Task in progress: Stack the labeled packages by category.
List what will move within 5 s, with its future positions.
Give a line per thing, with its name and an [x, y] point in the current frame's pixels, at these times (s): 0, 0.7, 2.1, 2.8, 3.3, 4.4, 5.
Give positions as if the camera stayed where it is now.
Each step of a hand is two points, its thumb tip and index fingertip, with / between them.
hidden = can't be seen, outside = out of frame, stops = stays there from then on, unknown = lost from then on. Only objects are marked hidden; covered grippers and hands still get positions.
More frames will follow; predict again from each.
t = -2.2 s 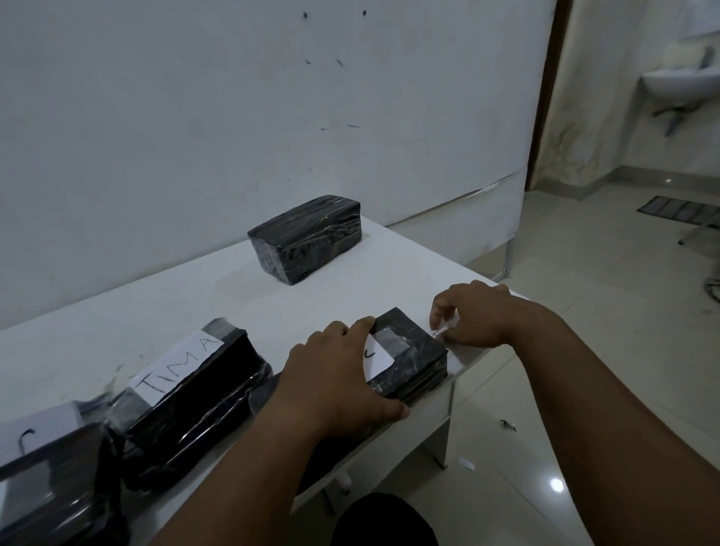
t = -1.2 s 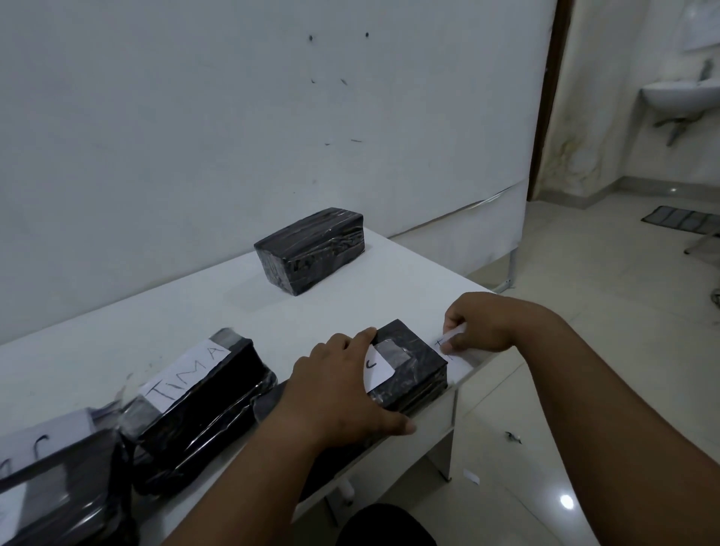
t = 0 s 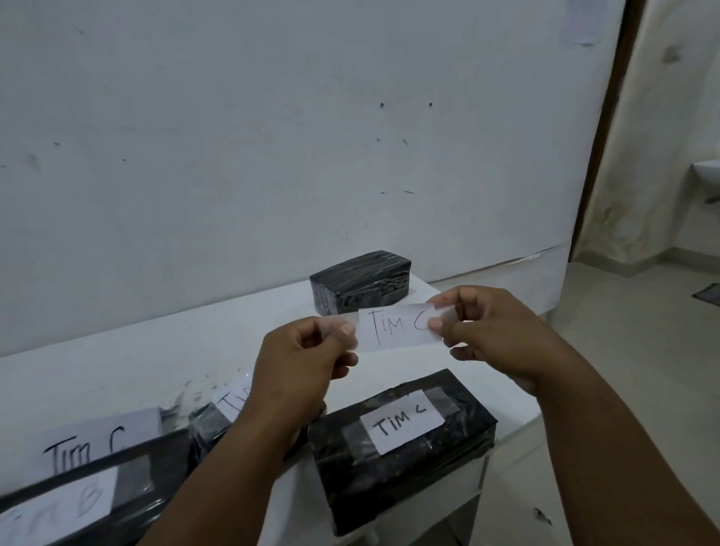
taped paper label reading TIM C: [394, 326] [370, 277] [394, 260] [408, 299] [403, 320] [402, 346] [400, 356]
tall black wrapped package: [361, 281] [361, 281] [384, 289] [398, 389] [396, 415] [398, 405] [398, 405]
left hand: [345, 327]/[351, 330] [291, 268]/[282, 257] [380, 303]/[348, 261] [384, 427]/[333, 320] [397, 393]/[321, 305] [332, 342]/[334, 356] [332, 355]/[335, 365]
right hand: [431, 323]/[428, 309] [410, 275]/[405, 274] [427, 277]/[425, 270] [458, 281]/[448, 299] [449, 308]/[437, 320] [440, 316]/[457, 291] [436, 323]/[452, 306]

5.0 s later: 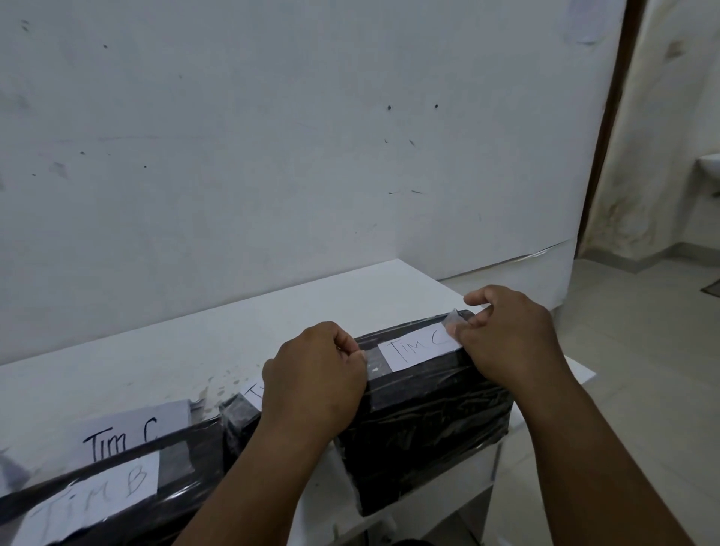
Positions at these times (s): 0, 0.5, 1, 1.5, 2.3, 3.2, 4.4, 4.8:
left hand: [356, 345]/[359, 354] [360, 344]/[359, 354] [364, 343]/[343, 325] [424, 382]/[414, 329] [433, 408]/[382, 331] [354, 406]/[340, 389] [358, 381]/[348, 380] [376, 368]/[363, 369]
right hand: [452, 315]/[466, 299] [454, 315]/[464, 302] [463, 322]/[477, 300] [434, 363]/[412, 339] [421, 360]/[432, 326] [484, 333]/[481, 345] [483, 333]/[475, 347] [496, 329]/[488, 340]

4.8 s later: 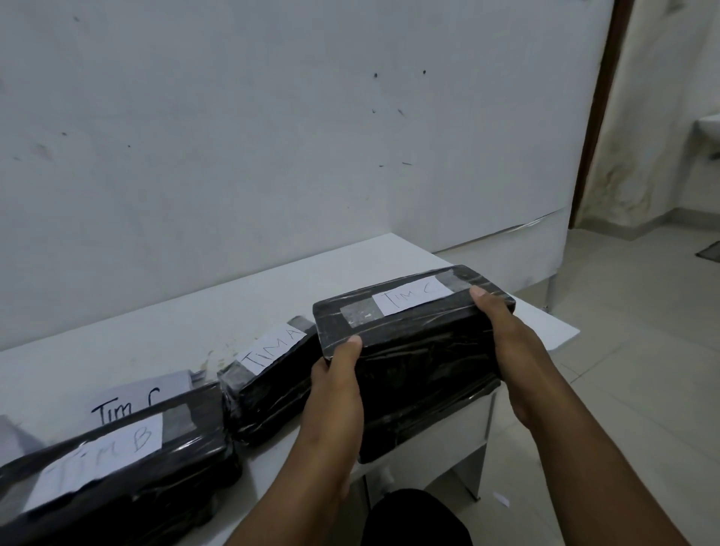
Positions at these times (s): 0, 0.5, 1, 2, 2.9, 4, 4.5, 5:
taped paper label reading TIM C: [412, 295] [325, 185] outside outside [139, 263] [154, 261] [158, 255] [149, 253]
tall black wrapped package: [414, 335] [304, 245] outside outside [113, 292] [140, 284] [147, 278] [139, 278]
flat black package labeled TIM C: [424, 412] [322, 344] outside outside [131, 342] [155, 329] [163, 321] [154, 319]
left hand: [359, 324]/[351, 330] [217, 252]/[264, 265] outside outside [54, 291]/[64, 301] [89, 289]/[98, 293] [95, 280]/[104, 287] [86, 273]/[91, 283]
right hand: [477, 285]/[473, 300] [398, 180]/[384, 208] outside outside [167, 269]/[171, 279] [181, 264]/[183, 271] [183, 255]/[187, 266] [179, 245]/[209, 258]

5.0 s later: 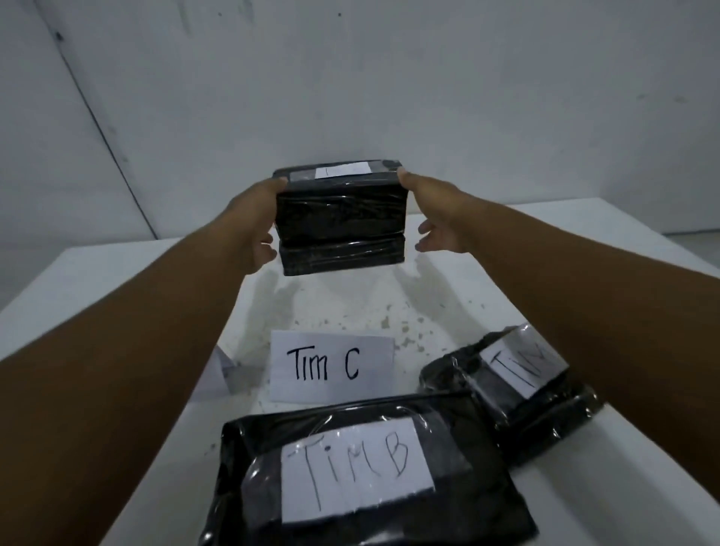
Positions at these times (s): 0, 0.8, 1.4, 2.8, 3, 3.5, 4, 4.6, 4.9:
stack of black packages labeled TIM B: [360, 478] [352, 453] [339, 453] [331, 485] [263, 409] [107, 235] [159, 260] [172, 262] [168, 270]
left hand: [293, 184]/[288, 196] [336, 371]/[310, 342] [338, 488]/[258, 401] outside/[189, 483] [42, 489]/[82, 416] outside [84, 250]/[98, 249] [104, 224]/[99, 240] [120, 181]/[115, 162]
right hand: [398, 169]/[411, 191] [459, 452]/[462, 393] [473, 467]/[479, 428] [434, 504]/[452, 472] [394, 436]/[399, 376] [184, 213]/[214, 203] [196, 250]/[229, 243] [205, 243]/[243, 244] [222, 216]/[270, 195]

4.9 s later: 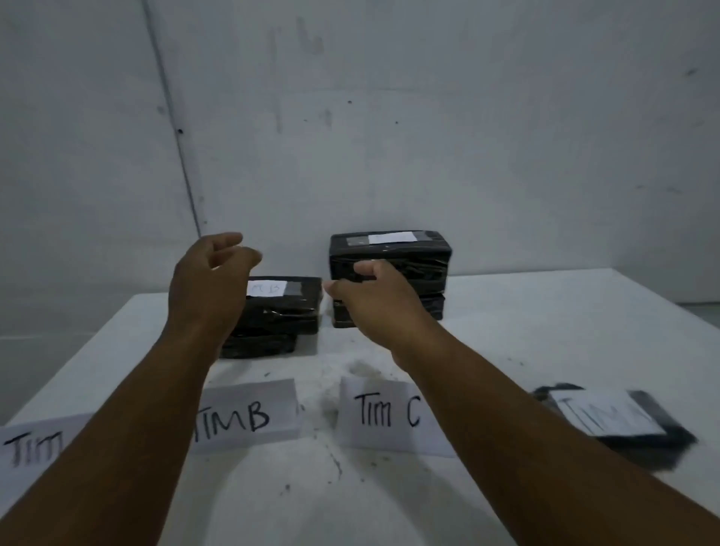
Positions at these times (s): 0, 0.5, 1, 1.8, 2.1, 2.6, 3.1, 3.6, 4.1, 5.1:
stack of black packages labeled TIM A: [613, 426] [613, 426] [548, 429] [529, 363] [393, 309] [88, 300] [105, 336] [114, 357] [120, 342] [150, 302]
left hand: [252, 247]/[244, 231] [543, 453]/[550, 416] [595, 454]/[593, 438] [558, 372]/[557, 361] [324, 303]/[318, 289] outside [30, 340]/[27, 308] [46, 398]/[47, 345] [68, 368]/[70, 325] [110, 323]/[115, 288]
right hand: [328, 276]/[354, 260] [623, 375]/[627, 357] [639, 410]/[644, 387] [645, 361]/[635, 330] [461, 310]/[475, 275] [106, 285]/[102, 249] [113, 343]/[116, 311] [134, 363]/[119, 336] [133, 327]/[130, 322] [159, 290]/[157, 292]

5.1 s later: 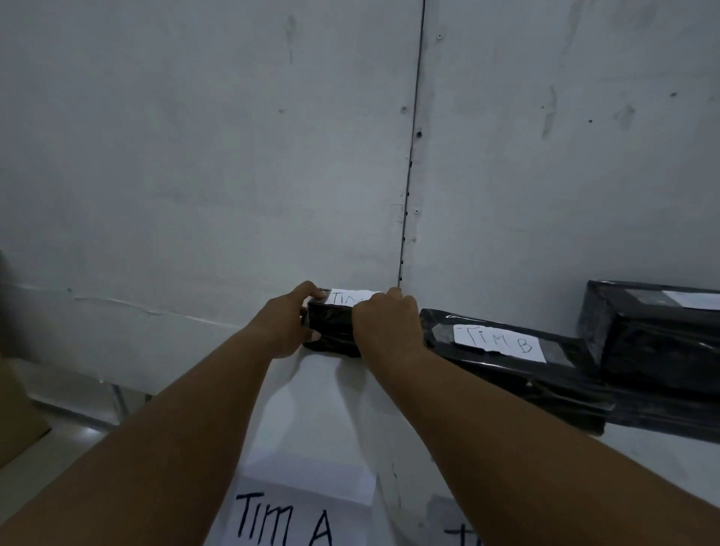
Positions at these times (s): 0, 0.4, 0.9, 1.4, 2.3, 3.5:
taped paper label reading TIM C: [694, 299] [694, 299] [694, 299] [694, 299] [694, 299] [711, 300]
tall black wrapped package: [658, 335] [658, 335] [658, 335] [658, 335] [658, 335] [634, 330]
flat black package labeled TIM C: [664, 413] [664, 413] [664, 413] [664, 413] [664, 413] [686, 414]
stack of black packages labeled TIM B: [509, 366] [509, 366] [491, 373] [493, 373] [502, 343] [517, 348]
left hand: [310, 340]/[319, 302] [323, 322]/[308, 260] [432, 393]/[423, 329] [451, 409]/[452, 341] [484, 378]/[452, 296] [640, 398]/[663, 300]
right hand: [375, 317]/[368, 317] [368, 321]/[378, 282] [540, 427]/[547, 352] [556, 429]/[547, 359] [570, 378]/[564, 315] outside

